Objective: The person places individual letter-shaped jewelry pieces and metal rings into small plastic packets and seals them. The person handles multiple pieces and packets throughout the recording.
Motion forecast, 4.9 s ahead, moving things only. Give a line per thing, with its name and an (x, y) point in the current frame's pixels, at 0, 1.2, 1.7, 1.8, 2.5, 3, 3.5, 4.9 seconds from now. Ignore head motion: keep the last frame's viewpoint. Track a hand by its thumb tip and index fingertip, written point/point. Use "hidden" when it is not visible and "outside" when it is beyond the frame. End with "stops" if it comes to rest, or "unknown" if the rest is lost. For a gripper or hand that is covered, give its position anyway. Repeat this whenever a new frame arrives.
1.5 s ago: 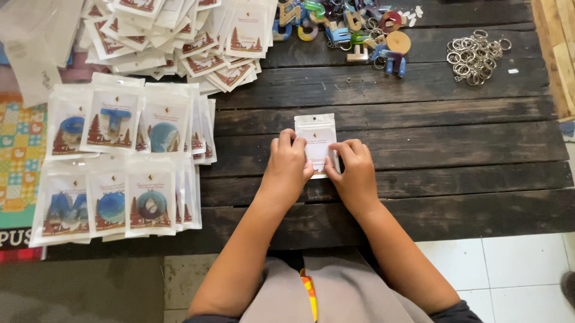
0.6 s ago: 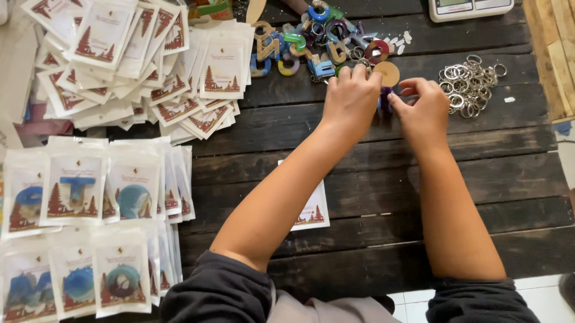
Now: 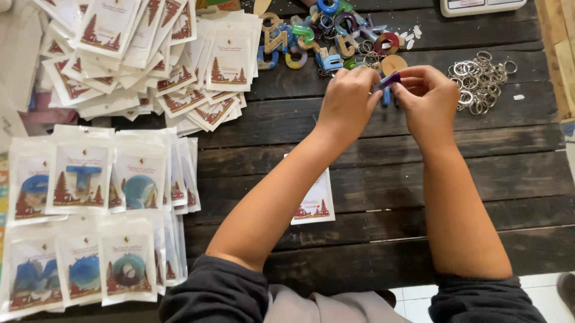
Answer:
teal and purple letter L keychain: (387, 82) (305, 180) (308, 178) (307, 179) (296, 190) (295, 189) (295, 189) (314, 178)
left hand: (380, 96)/(376, 81) (296, 163)/(300, 155) (296, 163)/(299, 153) (296, 163)/(301, 153) (293, 166)/(299, 153) (292, 167)/(297, 153) (293, 166)/(295, 152) (315, 193)/(313, 178)
right hand: (390, 88)/(394, 77) (304, 191)/(304, 166) (311, 187)/(310, 165) (305, 194)/(307, 165) (303, 198)/(304, 181) (304, 196)/(303, 168) (303, 196)/(303, 184) (336, 163)/(327, 158)

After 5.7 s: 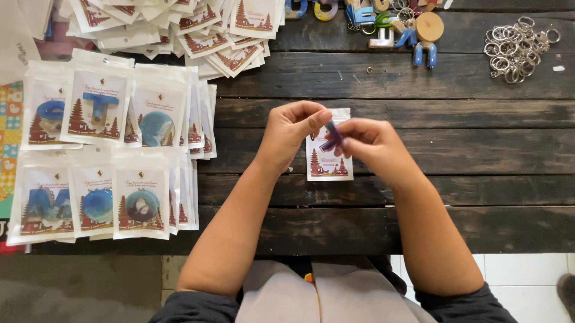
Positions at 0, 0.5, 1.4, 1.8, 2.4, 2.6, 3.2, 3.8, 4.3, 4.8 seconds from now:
white printed plastic packet: (329, 146) (329, 146) (329, 146) (329, 146) (329, 146) (329, 146) (331, 147) (340, 141) (331, 153) (332, 152)
teal and purple letter L keychain: (332, 135) (332, 146) (341, 129) (344, 127) (343, 128) (344, 129) (360, 118) (384, 116) (374, 127) hidden
left hand: (330, 112)/(328, 111) (342, 124)/(333, 123) (330, 125)/(333, 106) (336, 129)/(335, 109) (339, 132)/(335, 108) (341, 133)/(337, 112) (324, 136)/(317, 115) (331, 115)/(336, 108) (344, 130)/(346, 124) (327, 104)/(365, 119)
right hand: (339, 143)/(328, 136) (329, 150)/(329, 136) (345, 129)/(352, 112) (346, 126)/(353, 110) (337, 128)/(341, 109) (339, 128)/(343, 111) (359, 111)/(363, 99) (369, 111)/(375, 112) (341, 124)/(347, 113) (345, 117)/(349, 119)

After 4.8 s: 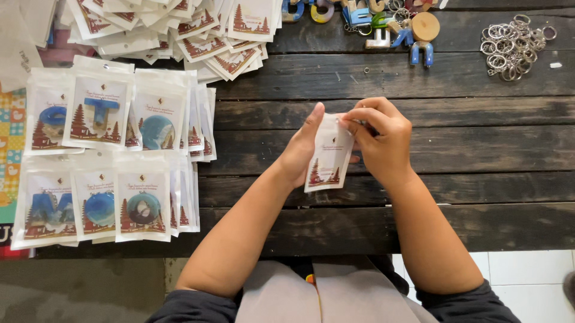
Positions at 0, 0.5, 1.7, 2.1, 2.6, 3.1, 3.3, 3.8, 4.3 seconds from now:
white printed plastic packet: (330, 153) (322, 151) (322, 142) (317, 142) (321, 143) (322, 143) (319, 143) (326, 154) (319, 156)
teal and purple letter L keychain: hidden hidden (370, 117) (369, 119) (365, 120) (364, 124) (374, 116) (352, 111) (332, 131)
left hand: (324, 105)/(361, 119) (313, 99)/(349, 115) (305, 91)/(349, 117) (296, 90)/(345, 113) (301, 92)/(352, 115) (303, 95)/(348, 112) (300, 94)/(335, 99) (312, 101)/(345, 111) (308, 105)/(342, 112)
right hand: (342, 118)/(346, 120) (340, 123)/(341, 128) (356, 129)/(363, 88) (354, 131)/(369, 99) (348, 126)/(367, 95) (352, 120)/(357, 114) (365, 108)/(371, 101) (348, 99)/(364, 91) (329, 124)/(336, 116)

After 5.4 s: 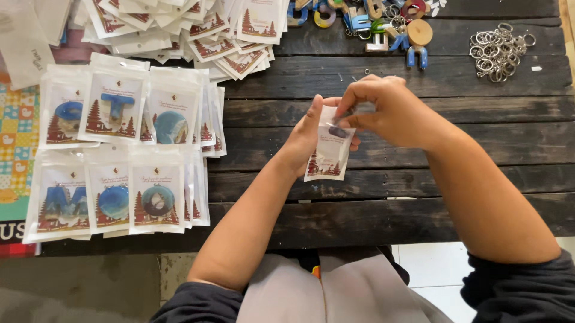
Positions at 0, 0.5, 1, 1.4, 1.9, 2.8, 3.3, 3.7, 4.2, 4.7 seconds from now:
teal and purple letter L keychain: (340, 131) (332, 136) (330, 143) (331, 147) (331, 147) (329, 150) (328, 151) (327, 156) stops
left hand: (317, 96)/(349, 103) (311, 93)/(347, 96) (306, 93)/(346, 90) (312, 94)/(350, 94) (308, 96)/(347, 95) (308, 95)/(352, 106) (310, 95)/(344, 100) (310, 95)/(359, 110) (309, 95)/(358, 107) (310, 94)/(356, 107)
right hand: (342, 128)/(345, 115) (333, 124)/(335, 111) (330, 124)/(330, 117) (334, 125)/(331, 119) (335, 126)/(331, 116) (337, 127)/(337, 125) (339, 128)/(345, 128) (337, 128)/(337, 132) (336, 139)/(334, 129) (336, 137)/(333, 126)

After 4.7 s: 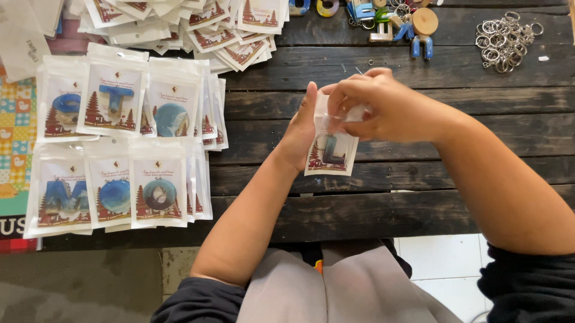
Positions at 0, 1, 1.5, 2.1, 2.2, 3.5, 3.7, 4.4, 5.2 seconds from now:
white printed plastic packet: (334, 136) (337, 117) (339, 120) (342, 122) (341, 122) (341, 121) (341, 113) (328, 116) (161, 74)
teal and purple letter L keychain: (331, 151) (336, 132) (339, 135) (342, 137) (340, 138) (337, 135) (337, 129) (325, 132) (157, 98)
left hand: (314, 84)/(361, 97) (343, 90)/(342, 100) (341, 95)/(341, 104) (355, 102)/(347, 99) (348, 98)/(342, 99) (331, 86)/(327, 89) (327, 86)/(326, 87) (312, 87)/(310, 87) (129, 82)/(93, 20)
right hand: (340, 129)/(338, 117) (356, 95)/(356, 100) (344, 95)/(351, 97) (351, 91)/(356, 103) (351, 92)/(356, 105) (361, 96)/(366, 101) (367, 89)/(367, 93) (352, 105)/(352, 99) (173, 60)/(184, 53)

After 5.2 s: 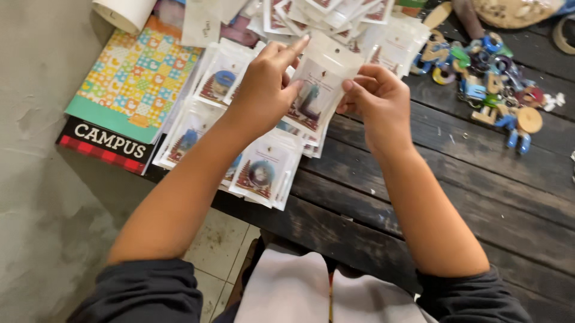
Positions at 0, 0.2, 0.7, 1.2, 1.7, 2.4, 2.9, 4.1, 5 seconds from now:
white printed plastic packet: (319, 85) (303, 91) (295, 102) stops
teal and purple letter L keychain: (309, 101) (296, 104) (288, 112) stops
white printed plastic packet: (397, 47) (397, 47) (397, 47) (397, 47) (397, 47) (406, 41) (419, 45) (410, 182) (416, 181)
left hand: (301, 84)/(305, 36) (288, 94)/(291, 49) (282, 102)/(283, 75) (368, 144)/(372, 119) (407, 79)/(413, 52) (398, 71)/(397, 55) (410, 75)/(404, 53) (396, 196)/(399, 174) (424, 187)/(416, 174)
right hand: (343, 81)/(353, 79) (323, 83)/(334, 65) (310, 98)/(325, 73) (359, 98)/(350, 86) (414, 75)/(414, 60) (406, 50)/(422, 41) (431, 48)/(439, 48) (417, 193)/(426, 187) (456, 192)/(446, 179)

